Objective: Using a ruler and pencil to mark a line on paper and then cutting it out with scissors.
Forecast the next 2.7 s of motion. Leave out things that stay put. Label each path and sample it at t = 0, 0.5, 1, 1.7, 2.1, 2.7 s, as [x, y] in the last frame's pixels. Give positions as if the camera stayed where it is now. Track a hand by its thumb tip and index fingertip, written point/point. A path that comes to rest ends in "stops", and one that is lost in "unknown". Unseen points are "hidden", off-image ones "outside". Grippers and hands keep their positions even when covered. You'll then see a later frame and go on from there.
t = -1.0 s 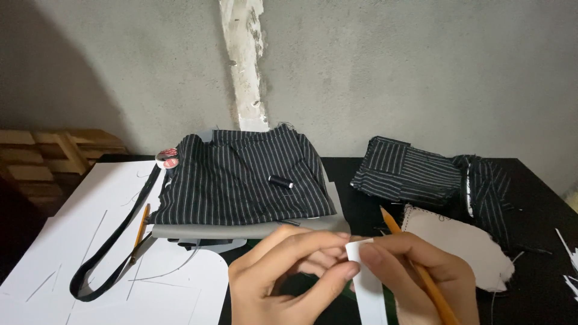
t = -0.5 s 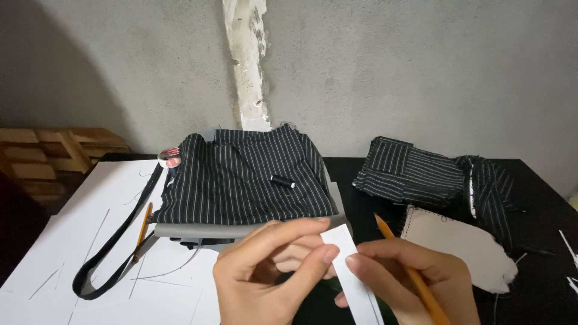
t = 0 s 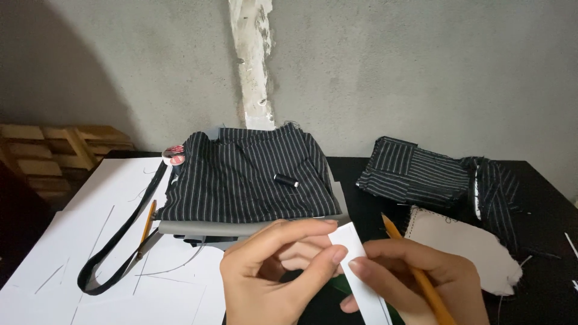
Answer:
left hand: [344, 251]/[333, 225] [346, 252]/[333, 221] [342, 250]/[334, 229] [342, 250]/[337, 231] [340, 248]/[337, 229] [353, 257]/[350, 234]
right hand: [353, 258]/[347, 248] [354, 261]/[347, 254] [351, 264]/[344, 258] [351, 266]/[348, 258] [350, 266]/[347, 262] [366, 253]/[362, 250]

